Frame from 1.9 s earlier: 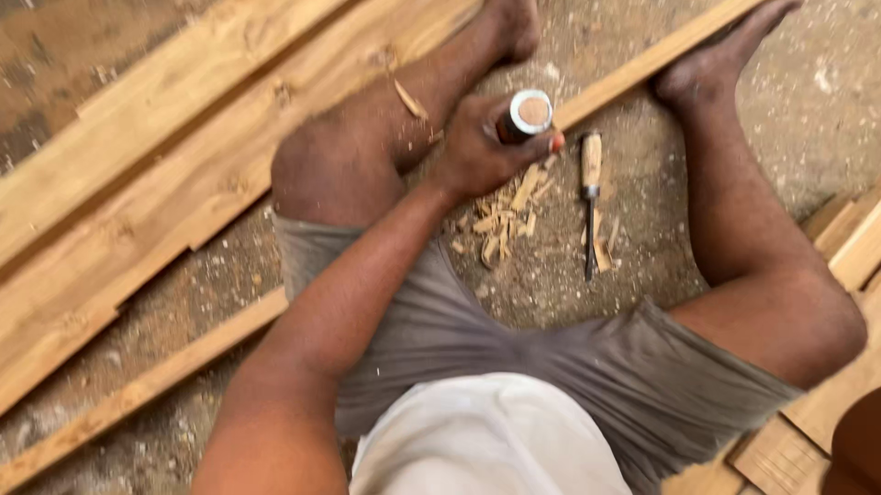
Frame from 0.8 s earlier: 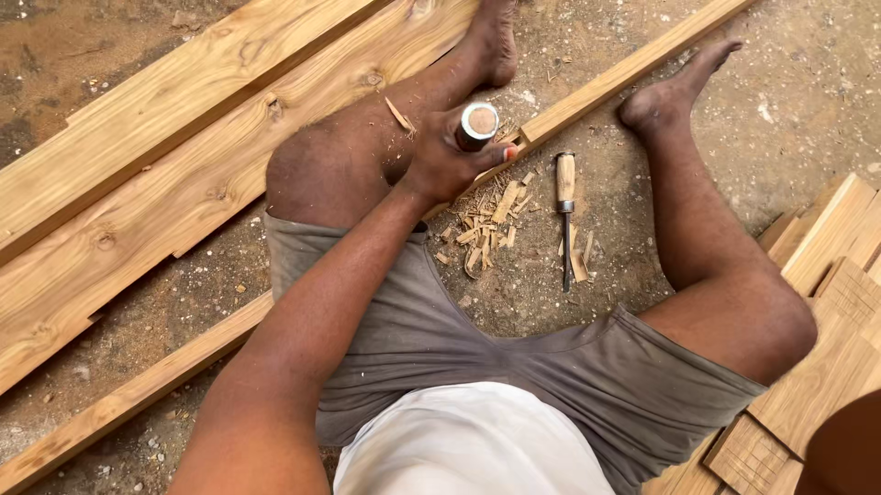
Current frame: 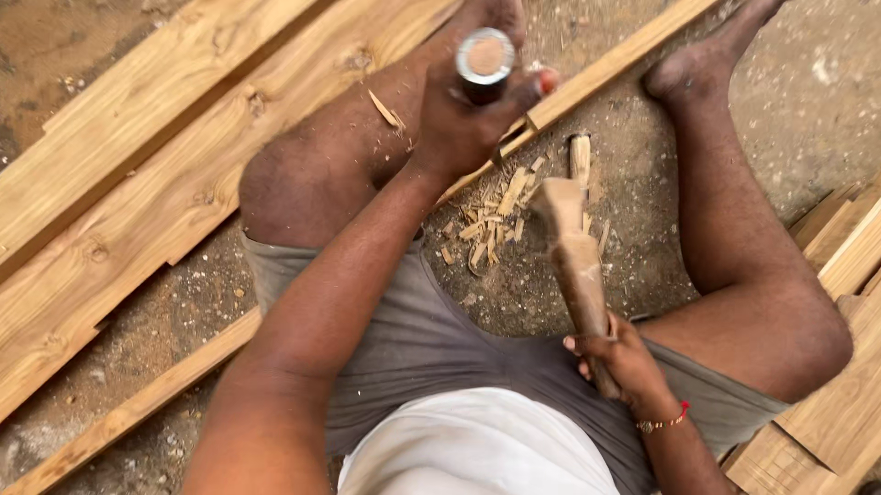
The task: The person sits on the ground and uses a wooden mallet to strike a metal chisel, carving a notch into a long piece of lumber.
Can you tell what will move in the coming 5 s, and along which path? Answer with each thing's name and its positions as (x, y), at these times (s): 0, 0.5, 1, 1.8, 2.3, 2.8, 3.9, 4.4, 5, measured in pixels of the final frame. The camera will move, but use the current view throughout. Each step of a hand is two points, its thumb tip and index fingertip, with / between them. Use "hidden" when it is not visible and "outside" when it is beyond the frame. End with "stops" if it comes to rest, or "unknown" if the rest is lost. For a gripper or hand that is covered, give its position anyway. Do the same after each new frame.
wide chisel with metal-ringed wooden handle: (485, 80) (485, 113) (487, 125) stops
wooden mallet: (577, 268) (558, 265) (557, 263) (559, 262) (559, 262) (559, 260) (702, 163) (808, 254) (860, 282)
left hand: (547, 89)/(526, 94) (533, 134)/(517, 120) (533, 147)/(515, 136) (533, 152)/(517, 137) stops
right hand: (572, 337)/(580, 316) (559, 338)/(562, 308) (560, 336)/(563, 305) (561, 335)/(564, 307) (561, 335)/(565, 308) (562, 335)/(566, 304) (640, 269)/(686, 214) (773, 254)/(787, 221) outside

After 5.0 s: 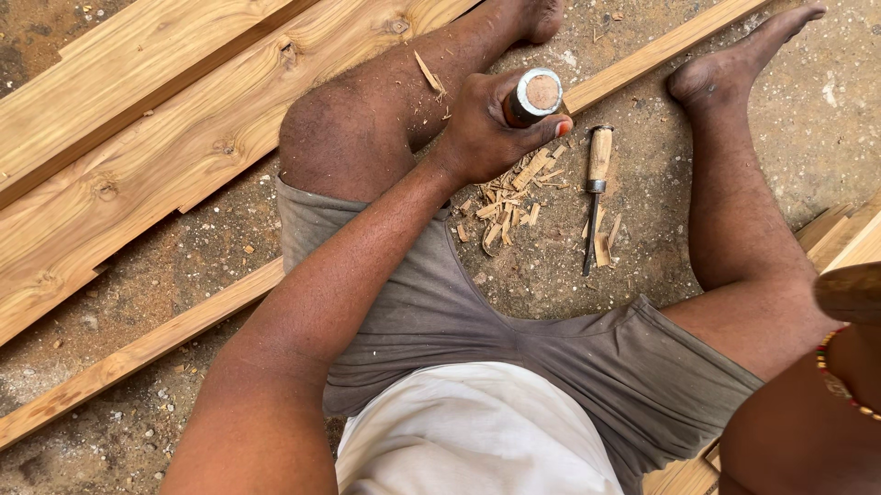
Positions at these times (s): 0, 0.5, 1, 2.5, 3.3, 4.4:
wide chisel with metal-ringed wooden handle: (529, 103) (515, 112) (511, 103) (496, 99) (484, 113) (564, 74)
wooden mallet: (854, 292) (597, 103) hidden (639, 83) (580, 118) (654, 103)
left hand: (570, 130)/(556, 113) (566, 126)/(547, 119) (556, 131)/(533, 118) (530, 125)/(518, 108) (525, 128)/(517, 103) (591, 96)/(560, 85)
right hand: (843, 11)/outside (682, 195)/(726, 90) (856, 15)/(825, 14) (688, 138)/(764, 46) (642, 236)/(668, 175) (655, 159)/(706, 86)

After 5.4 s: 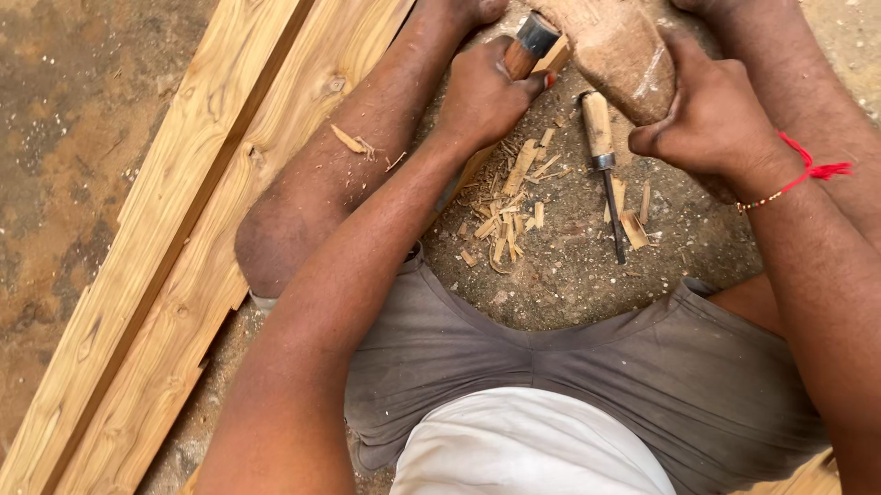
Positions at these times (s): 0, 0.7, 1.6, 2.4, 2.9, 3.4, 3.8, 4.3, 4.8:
wide chisel with metal-ringed wooden handle: (519, 59) (536, 53) (515, 64) (531, 21) (604, 192) (593, 218) (523, 211) (509, 240) (496, 235)
wooden mallet: (622, 58) (667, 66) (640, 32) (601, 209) (586, 355) stops
long narrow notched lumber: (471, 168) (471, 168) (471, 168) (471, 168) (471, 168) (471, 168) (464, 147) (472, 156) (474, 142)
left hand: (552, 79)/(524, 69) (568, 67)/(542, 53) (551, 79)/(523, 75) (589, 28)/(572, 0) (672, 264)/(681, 239) (532, 283)/(524, 259) (437, 241)/(393, 205) (442, 228)/(404, 212) (407, 216)/(395, 197)
right hand: (641, 130)/(665, 25) (657, 144)/(694, 56) (657, 106)/(678, 1) (504, 155)/(521, 66) (601, 204)/(599, 163) (568, 233)/(568, 156) (524, 228)/(484, 175) (512, 252)/(479, 201) (502, 246)/(473, 201)

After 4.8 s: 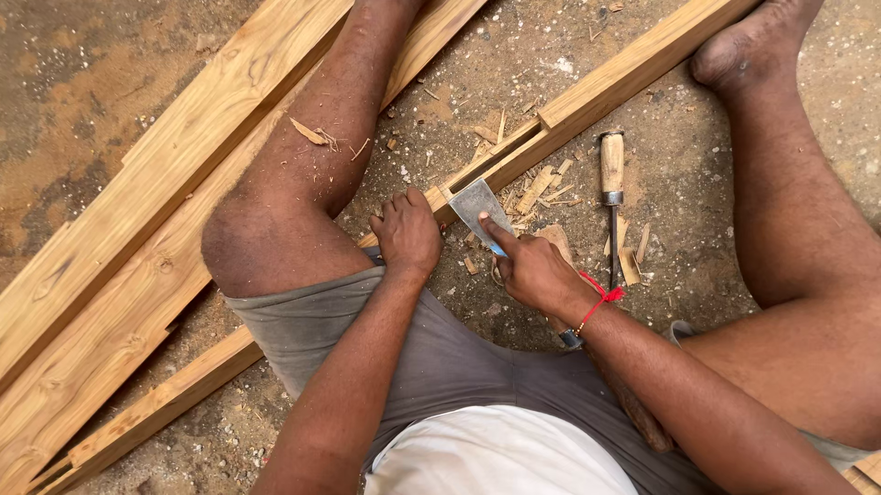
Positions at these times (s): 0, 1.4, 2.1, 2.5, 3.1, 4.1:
wide chisel with metal-ringed wooden handle: (504, 253) (500, 248) (487, 236) (499, 249) (563, 197) (645, 189)
long narrow notched lumber: (496, 165) (494, 168) (497, 166) (494, 168) (481, 175) (516, 150)
left hand: (418, 221)/(410, 201) (424, 227)/(418, 208) (423, 213)/(419, 203) (423, 219)/(416, 206) (444, 180)/(429, 182) (639, 208)/(672, 168)
right hand: (507, 263)/(488, 216) (506, 255)/(480, 213) (497, 249)/(475, 206) (497, 255)/(477, 208) (545, 204)/(556, 141) (663, 152)/(628, 146)

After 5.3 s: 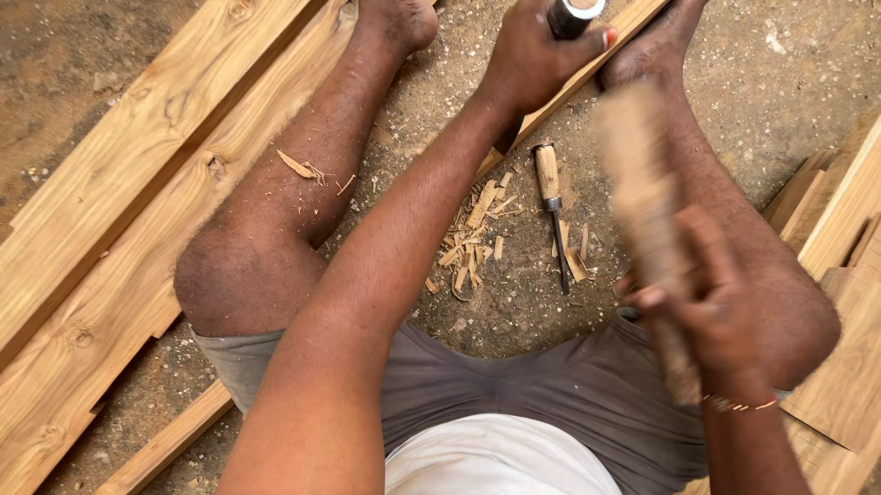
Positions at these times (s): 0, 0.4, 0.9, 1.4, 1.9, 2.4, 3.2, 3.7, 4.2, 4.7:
wide chisel with metal-ringed wooden handle: (562, 30) (564, 17) (553, 35) (547, 49) (548, 47) (526, 42) (551, 25) (557, 32) (546, 40) (542, 47)
wooden mallet: (647, 220) (868, 154) (740, 43) (641, 42) (648, 46) (676, 159) (797, 103) (659, 59) (680, 54) (700, 48)
left hand: (612, 43)/(598, 12) (609, 24)/(590, 21) (595, 49)/(587, 43) (590, 58)/(585, 47) (586, 63)/(577, 58) (590, 16)/(551, 44) (596, 31)/(582, 11) (585, 44)/(577, 44) (586, 53)/(574, 30) (579, 60)/(568, 39)
right hand: (651, 288)/(684, 219) outside (857, 6)/outside (694, 125)/(746, 51) (715, 131)/(745, 65) (663, 255)/(683, 210) (700, 98)/(708, 49) (654, 104)/(733, 6) (614, 54)/(639, 16) (739, 125)/(776, 38)

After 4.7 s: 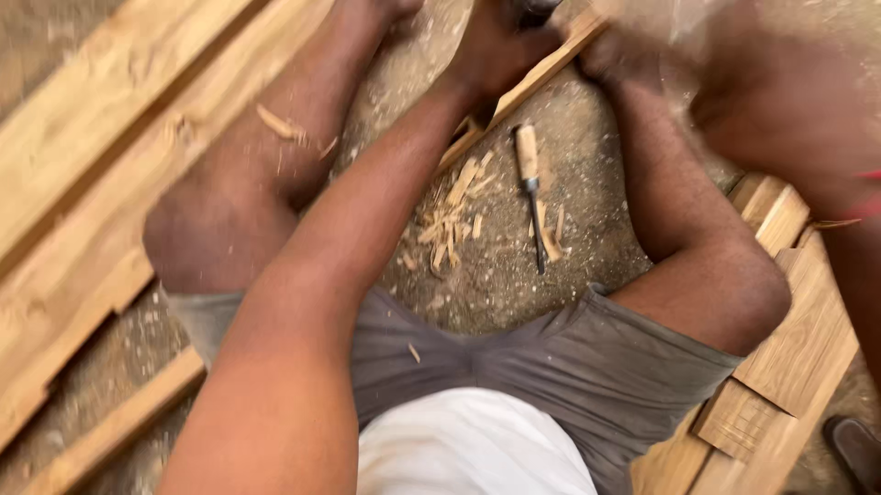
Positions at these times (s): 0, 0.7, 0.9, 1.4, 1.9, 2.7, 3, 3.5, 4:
wide chisel with metal-ringed wooden handle: (526, 22) (521, 42) (513, 46) (548, 1) (544, 6) outside (532, 16) (491, 20) (543, 7)
wooden mallet: (674, 28) (660, 167) (657, 163) (803, 119) (663, 32) hidden hidden (656, 129) (817, 99)
left hand: (561, 37)/(550, 16) (587, 4)/(571, 20) (572, 6)/(556, 24) (583, 12)/outside (575, 27)/(575, 10) (574, 13)/(563, 12) (580, 12)/(549, 16) outside/(513, 15) (576, 19)/outside
right hand: (707, 102)/(743, 18) (629, 255)/(648, 212) (622, 252)/(640, 217) (663, 9)/outside (643, 57)/outside outside outside (634, 239)/(671, 183) (699, 177)/(759, 118)

